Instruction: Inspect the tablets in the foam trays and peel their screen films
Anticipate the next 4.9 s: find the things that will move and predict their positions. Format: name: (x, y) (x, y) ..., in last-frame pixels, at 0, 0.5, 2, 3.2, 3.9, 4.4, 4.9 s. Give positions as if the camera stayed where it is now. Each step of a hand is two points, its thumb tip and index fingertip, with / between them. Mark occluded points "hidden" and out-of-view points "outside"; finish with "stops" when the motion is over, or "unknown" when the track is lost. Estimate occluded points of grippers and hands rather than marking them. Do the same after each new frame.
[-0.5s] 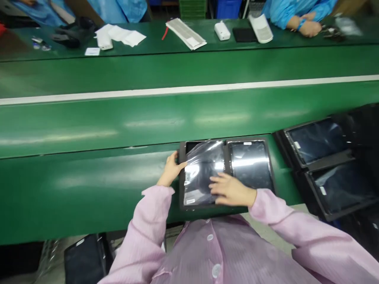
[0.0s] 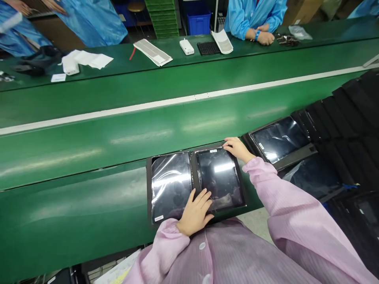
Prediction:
dark-screened tablet: (172, 186) (172, 186) (172, 186) (172, 186) (170, 189) (168, 177) (167, 183)
dark-screened tablet: (220, 179) (220, 179) (220, 179) (220, 179) (217, 174) (178, 173) (176, 177)
clear screen film: (220, 179) (224, 224) (221, 179) (220, 178) (217, 176) (175, 175) (173, 181)
left hand: (215, 214)/(214, 202) (208, 204)/(208, 194) (204, 177)/(202, 169) (207, 184)/(201, 171) (206, 204)/(203, 183) (160, 196)/(159, 183) (158, 201)/(155, 186)
right hand: (225, 145)/(222, 146) (244, 240)/(248, 244) (235, 172)/(232, 165) (234, 182)/(231, 170) (227, 174)/(225, 171) (183, 175)/(190, 173) (179, 174)/(184, 169)

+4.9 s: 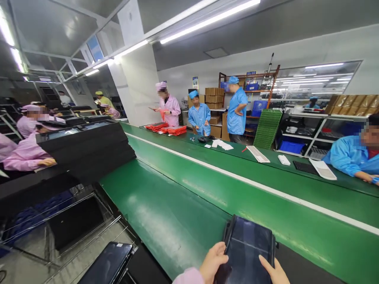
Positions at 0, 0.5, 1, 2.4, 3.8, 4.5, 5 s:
dark-screened tablet: (246, 251) (301, 282) outside outside (303, 283) outside (311, 283)
dark-screened tablet: (251, 254) outside outside outside outside outside outside
left hand: (230, 261)/(228, 243) outside/(262, 271) outside (291, 244)/(291, 234) (300, 256)/(291, 232) (311, 248)/(313, 240) (295, 219)/(305, 226)
right hand: (260, 253)/(261, 253) outside/(315, 283) outside (293, 244)/(286, 233) (298, 258)/(289, 233) (324, 266)/(311, 242) (304, 238)/(293, 224)

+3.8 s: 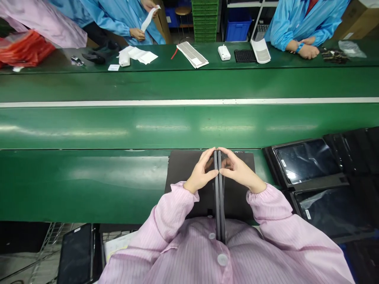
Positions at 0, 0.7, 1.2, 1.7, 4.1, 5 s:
dark-screened tablet: (217, 195) (232, 214) (224, 193) (224, 179) (228, 233) (174, 203)
dark-screened tablet: (221, 195) (241, 217) (233, 195) (230, 179) hidden (251, 188)
left hand: (220, 169)/(217, 147) (224, 169)/(230, 153) (216, 138)/(228, 138) (214, 169)/(211, 147) (211, 228)/(207, 209) (168, 202)/(166, 196)
right hand: (219, 170)/(216, 149) (236, 172)/(230, 153) (225, 151)/(218, 139) (225, 172)/(232, 152) (280, 276)/(274, 278) (228, 187)/(229, 176)

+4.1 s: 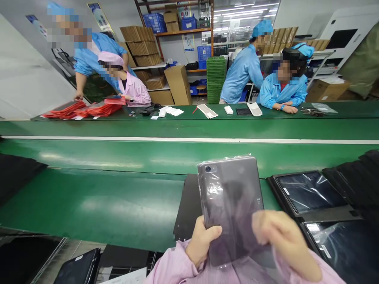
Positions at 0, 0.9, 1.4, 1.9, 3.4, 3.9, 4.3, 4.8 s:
black foam tray: (198, 207) (198, 207) (198, 207) (198, 207) (214, 212) (306, 216) (340, 222) (334, 218)
dark-screened tablet: (232, 209) (195, 198) (227, 201) (240, 204) (194, 209) (276, 187) (317, 193) (315, 190)
dark-screened tablet: hidden (256, 206) (269, 217) (269, 217) (240, 213) (348, 254) (373, 263) (364, 258)
clear screen film: hidden (255, 206) (265, 218) hidden (240, 213) (347, 254) (373, 263) (364, 258)
left hand: (221, 227)/(218, 218) (187, 207)/(186, 204) unknown
right hand: (260, 222)/(266, 247) (237, 209)/(237, 200) (249, 193)/(261, 206) (236, 269)/(253, 281) unknown

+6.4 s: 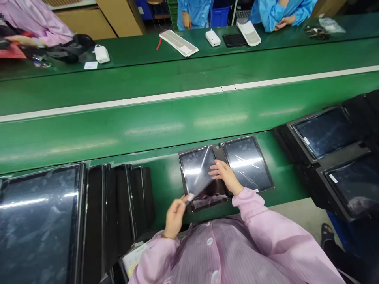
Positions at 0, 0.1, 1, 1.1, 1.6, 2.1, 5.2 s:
dark-screened tablet: (248, 165) (248, 165) (248, 165) (248, 165) (248, 165) (248, 165) (209, 185)
left hand: (184, 202)/(184, 208) (191, 207)/(192, 210) (215, 159)/(206, 148) (215, 160)/(206, 150) (229, 182)/(228, 175) (226, 171)/(217, 163) (190, 184)/(183, 183)
right hand: (215, 162)/(211, 161) (211, 163)/(209, 159) (263, 190)/(258, 183) (271, 188)/(266, 181) (242, 140)/(239, 137) (255, 175)/(255, 176) unknown

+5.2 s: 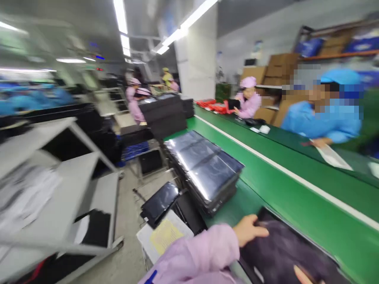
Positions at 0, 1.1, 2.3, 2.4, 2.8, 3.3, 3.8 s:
dark-screened tablet: (287, 252) (294, 250) (283, 276) (284, 276) (284, 273) (282, 276) (291, 280)
dark-screened tablet: (294, 259) (292, 252) (295, 278) (297, 277) (297, 274) (296, 279) outside
left hand: (269, 236)/(261, 229) (275, 220)/(272, 228) (297, 242)/(299, 234) (297, 245)/(299, 234) (297, 246)/(299, 233) (275, 270)/(283, 252) (303, 231)/(312, 234)

